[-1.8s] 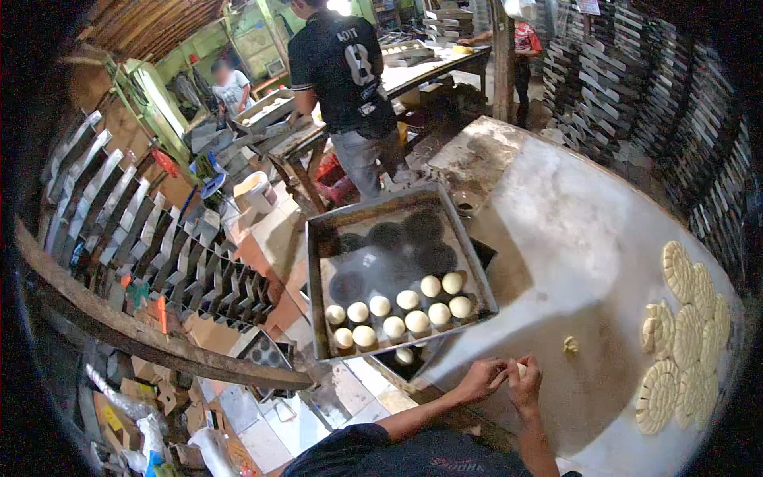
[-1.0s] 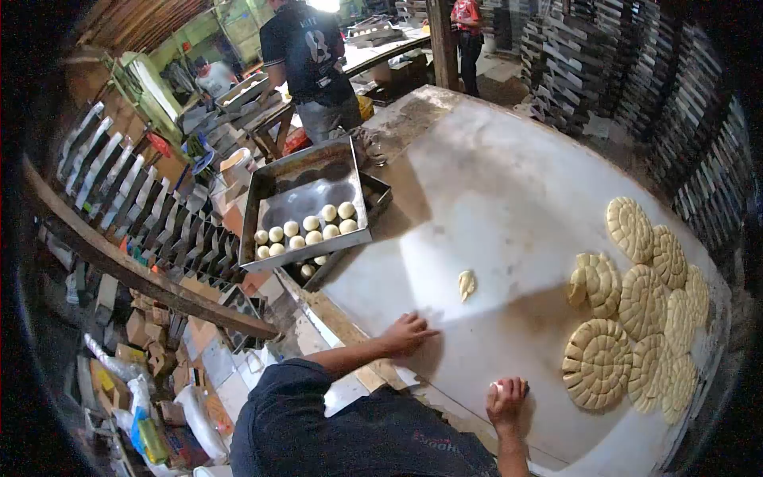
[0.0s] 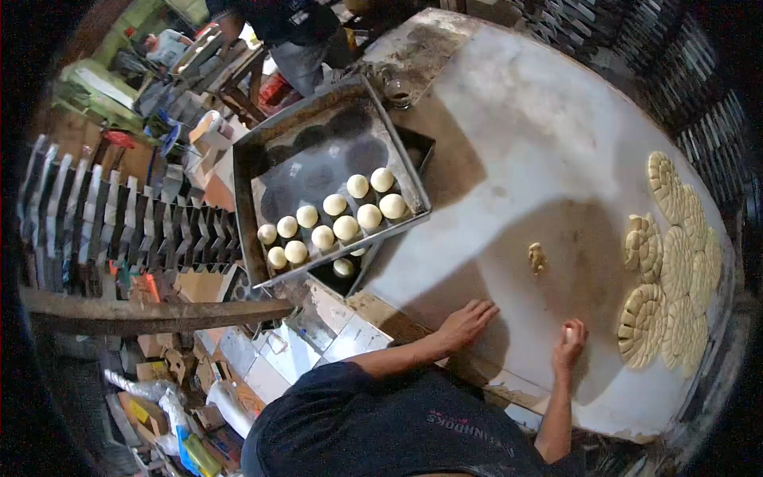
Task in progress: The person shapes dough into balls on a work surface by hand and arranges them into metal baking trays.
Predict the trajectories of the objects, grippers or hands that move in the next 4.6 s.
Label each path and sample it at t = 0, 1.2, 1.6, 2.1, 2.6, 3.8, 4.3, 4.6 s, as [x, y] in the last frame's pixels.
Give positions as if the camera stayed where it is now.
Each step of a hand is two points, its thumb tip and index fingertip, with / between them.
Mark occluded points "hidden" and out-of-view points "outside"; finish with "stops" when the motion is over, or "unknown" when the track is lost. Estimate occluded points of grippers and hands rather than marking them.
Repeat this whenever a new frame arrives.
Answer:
dough ball: [477, 317] [351, 161] stops
dough ball: [570, 335] [374, 155] stops
dough ball: hidden hidden hidden [539, 311] [444, 300] [459, 294] [485, 298] [466, 285]
dough ball: hidden hidden hidden hidden [520, 356] [580, 344] [572, 329] [482, 306]
left hand: [482, 317]/[495, 305] [599, 234]/[596, 219] [643, 239]/[628, 226] [544, 307]/[550, 303] [448, 297]/[447, 287] [477, 289]/[476, 284] [491, 294]/[499, 285] [463, 288]/[474, 268]
right hand: [567, 321]/[570, 322] [564, 324]/[568, 324] [596, 351]/[600, 353] [555, 333]/[559, 326] [516, 350]/[530, 344] [577, 339]/[582, 335] [571, 314]/[569, 316] [476, 287]/[469, 295]

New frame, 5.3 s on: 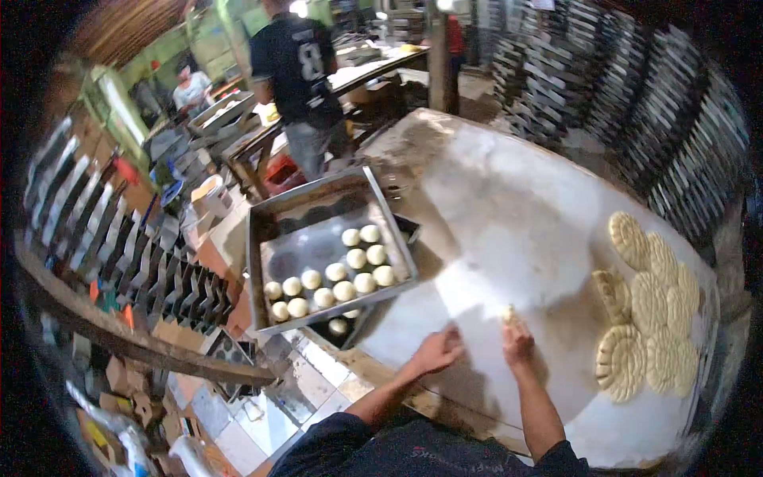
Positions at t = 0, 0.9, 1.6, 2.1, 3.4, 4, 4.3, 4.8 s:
dough ball: [448, 348] [422, 328] [328, 264] [308, 257] stops
dough ball: [513, 335] [554, 376] [473, 328] [339, 273] [332, 249] stops
dough ball: hidden hidden hidden hidden hidden hidden [562, 316] [488, 363]
left hand: [465, 346]/[458, 329] [443, 323]/[442, 313] [320, 266]/[320, 250] [308, 249]/[300, 231] [684, 354]/[677, 327] [619, 286]/[604, 283] [571, 313]/[558, 297] [497, 364]/[493, 358]
right hand: [506, 327]/[508, 325] [562, 365]/[566, 363] [459, 313]/[459, 307] [323, 262]/[324, 244] [601, 422]/[600, 423] [603, 424]/[606, 422] [605, 422]/[605, 424] [509, 364]/[526, 363]

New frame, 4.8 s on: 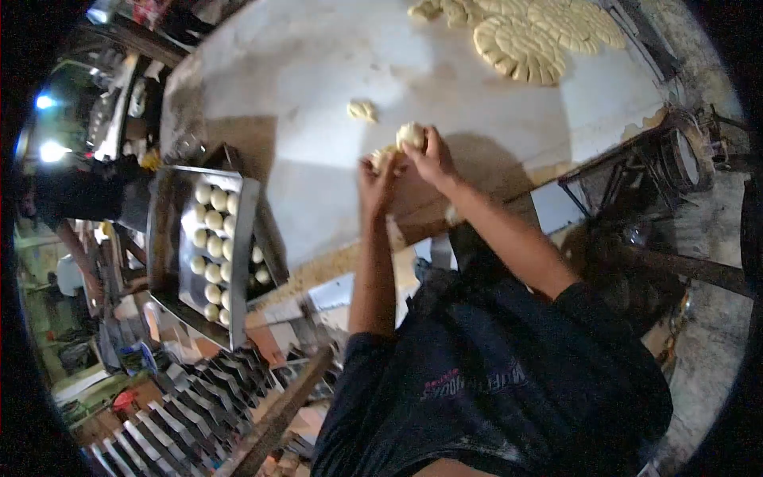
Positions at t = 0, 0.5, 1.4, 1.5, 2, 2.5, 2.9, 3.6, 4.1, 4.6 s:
dough ball: [383, 160] [322, 174] [322, 202] [307, 159] [219, 262] [198, 313] hidden hidden [197, 309] [197, 309]
dough ball: [410, 136] [493, 125] [471, 98] [453, 82] [416, 100] [215, 295] hidden hidden [198, 291] [198, 291]
dough ball: hidden hidden hidden hidden hidden hidden hidden [432, 23] [430, 185] [354, 214]
left hand: [391, 153]/[383, 152] [352, 167]/[328, 153] [333, 191]/[329, 185] [318, 147]/[313, 143] [231, 267]/[213, 248] [203, 310]/[193, 303] [234, 103]/[232, 75] [421, 20]/[395, 26] [428, 184]/[408, 160] [378, 196]/[369, 192]
right hand: [404, 142]/[419, 126] [475, 110]/[488, 103] [456, 86]/[456, 83] [434, 73]/[435, 70] [396, 87]/[401, 99] [197, 301]/[186, 297] [354, 112]/[360, 111] [528, 117]/[530, 115] [461, 185]/[439, 167] [494, 109]/[492, 109]

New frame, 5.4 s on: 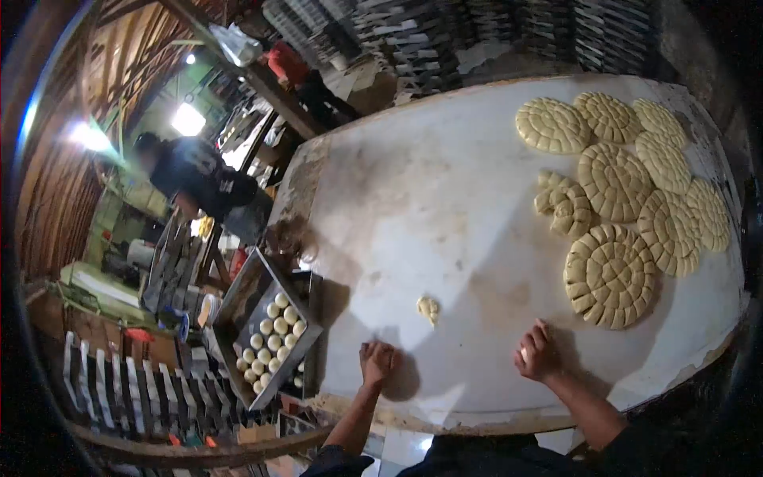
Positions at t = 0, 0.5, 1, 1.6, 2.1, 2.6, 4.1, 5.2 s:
dough ball: [381, 359] [363, 343] [320, 368] [266, 296] stops
dough ball: [526, 354] [526, 328] [523, 361] [274, 287] stops
dough ball: hidden hidden hidden hidden hidden [542, 210] [384, 349] [376, 332]
dough ball: hidden hidden hidden hidden hidden hidden [545, 353] [528, 303]
left hand: [396, 352]/[390, 348] [378, 331]/[370, 328] [308, 372]/[315, 357] [267, 300]/[260, 281] [517, 228]/[516, 220] [549, 196]/[543, 197] [403, 341]/[393, 331] [389, 324]/[379, 317]
right hand: [514, 354]/[520, 345] [516, 316]/[521, 313] [515, 342]/[512, 347] [262, 292]/[259, 281] [514, 351]/[520, 347] [601, 341]/[606, 343] [536, 353]/[543, 346] [515, 291]/[520, 289]

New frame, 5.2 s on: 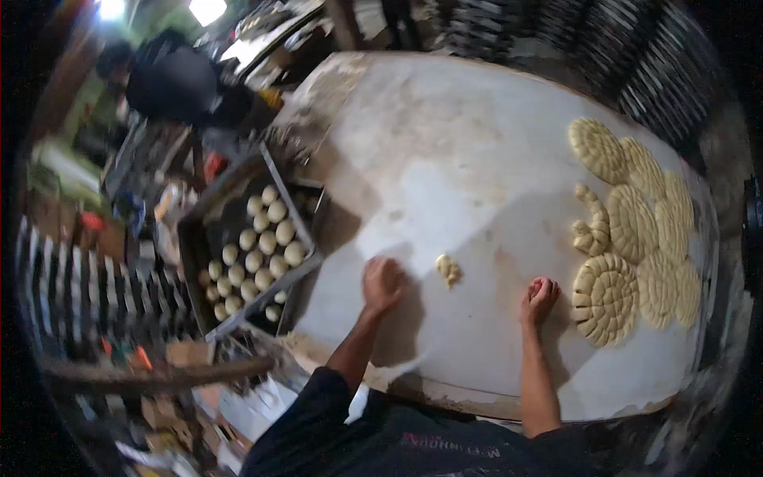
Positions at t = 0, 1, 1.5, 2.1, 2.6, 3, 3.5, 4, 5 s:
dough ball: [386, 279] [225, 241] hidden hidden [225, 237] stops
dough ball: [535, 296] [271, 247] hidden hidden [239, 225] stops
dough ball: hidden hidden hidden [556, 251] [430, 337] [373, 335] [412, 336] [411, 321] [197, 259]
dough ball: hidden hidden hidden hidden [451, 341] [519, 368] [480, 367] [495, 348] [255, 239]
left hand: [403, 274]/[396, 264] [228, 234]/[225, 221] [497, 206]/[502, 188] [563, 257]/[559, 250] [443, 333]/[444, 323] [380, 336]/[379, 325] [424, 327]/[426, 314] [428, 315]/[424, 308] [202, 259]/[202, 247]
right hand: [533, 281]/[537, 281] [241, 240]/[239, 232] [505, 324]/[507, 323] [579, 369]/[582, 369] [448, 348]/[462, 344] [532, 372]/[534, 366] [480, 363]/[487, 357] [491, 339]/[493, 335] [235, 236]/[241, 225]

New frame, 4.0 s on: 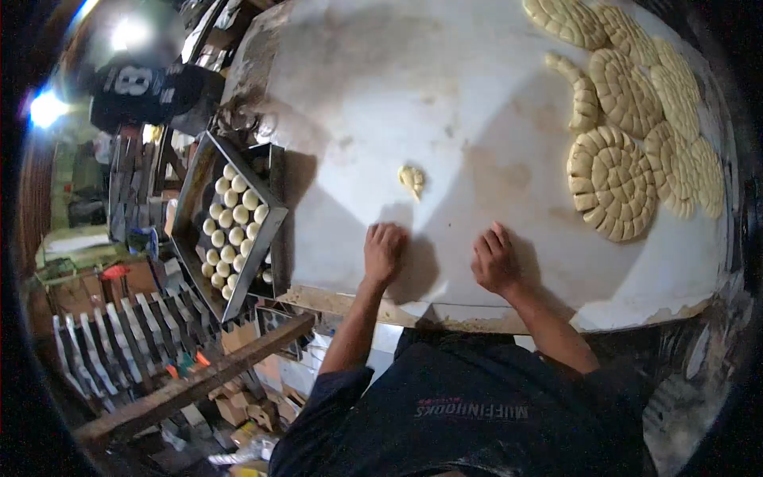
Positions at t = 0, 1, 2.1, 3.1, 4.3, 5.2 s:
dough ball: [386, 246] [196, 255] hidden [198, 255] stops
dough ball: [490, 255] [219, 219] hidden [203, 241] stops
dough ball: hidden hidden hidden [363, 244] [381, 198] [279, 235]
dough ball: hidden hidden hidden [397, 253] [498, 220] [529, 225]
left hand: [404, 234]/[396, 228] [200, 253]/[196, 243] [601, 115]/[577, 108] [367, 248]/[369, 230] [398, 185]/[395, 181] [280, 245]/[277, 218]
right hand: [481, 247]/[482, 242] [200, 226]/[203, 213] [595, 258]/[599, 257] [385, 249]/[403, 238] [488, 212]/[494, 207] [526, 199]/[521, 207]

